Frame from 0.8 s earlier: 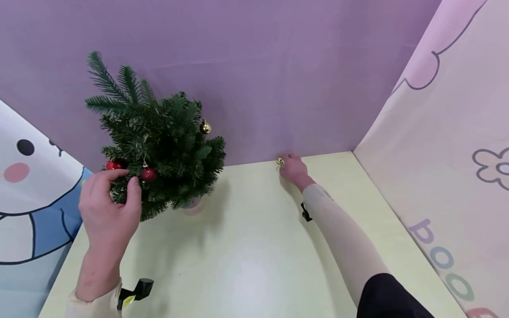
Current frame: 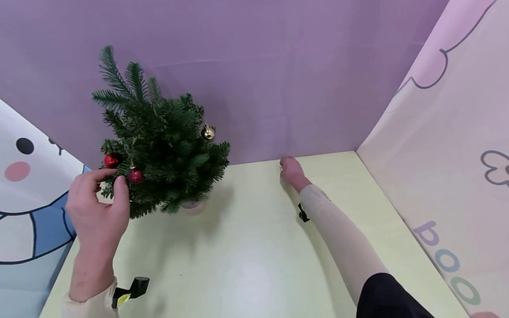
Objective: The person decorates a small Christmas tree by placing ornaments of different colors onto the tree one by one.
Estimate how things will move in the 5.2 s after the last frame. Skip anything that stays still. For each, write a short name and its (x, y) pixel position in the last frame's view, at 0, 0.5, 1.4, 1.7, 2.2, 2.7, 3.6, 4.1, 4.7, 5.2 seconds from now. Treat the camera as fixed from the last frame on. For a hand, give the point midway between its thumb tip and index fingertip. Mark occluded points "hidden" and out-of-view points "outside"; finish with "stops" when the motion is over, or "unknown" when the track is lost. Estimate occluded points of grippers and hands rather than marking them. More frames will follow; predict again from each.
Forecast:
small gold ball ornament: (280, 165) (273, 158) (269, 164) (264, 170) (242, 168) (226, 163) (200, 190) (212, 185) (208, 169) (214, 172)
left hand: (113, 174) (113, 173) (123, 187) (138, 190) (189, 184) (208, 170) (207, 176) (202, 172) (195, 157) (193, 156)
right hand: (281, 168) (271, 160) (267, 166) (260, 171) (239, 171) (223, 166) (215, 183) (209, 173) (206, 155) (203, 156)

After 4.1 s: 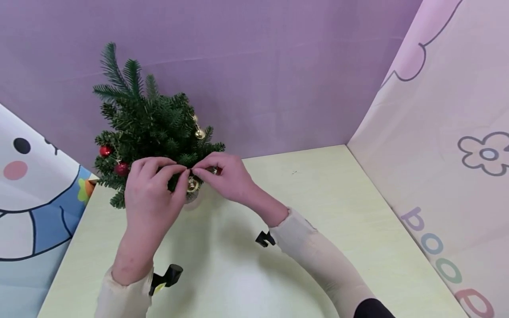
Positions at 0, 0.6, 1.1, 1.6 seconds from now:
small gold ball ornament: (192, 185) (189, 168) (197, 173) (194, 174)
left hand: (182, 171) (176, 155) (175, 154) (178, 157)
right hand: (191, 173) (188, 155) (188, 155) (194, 161)

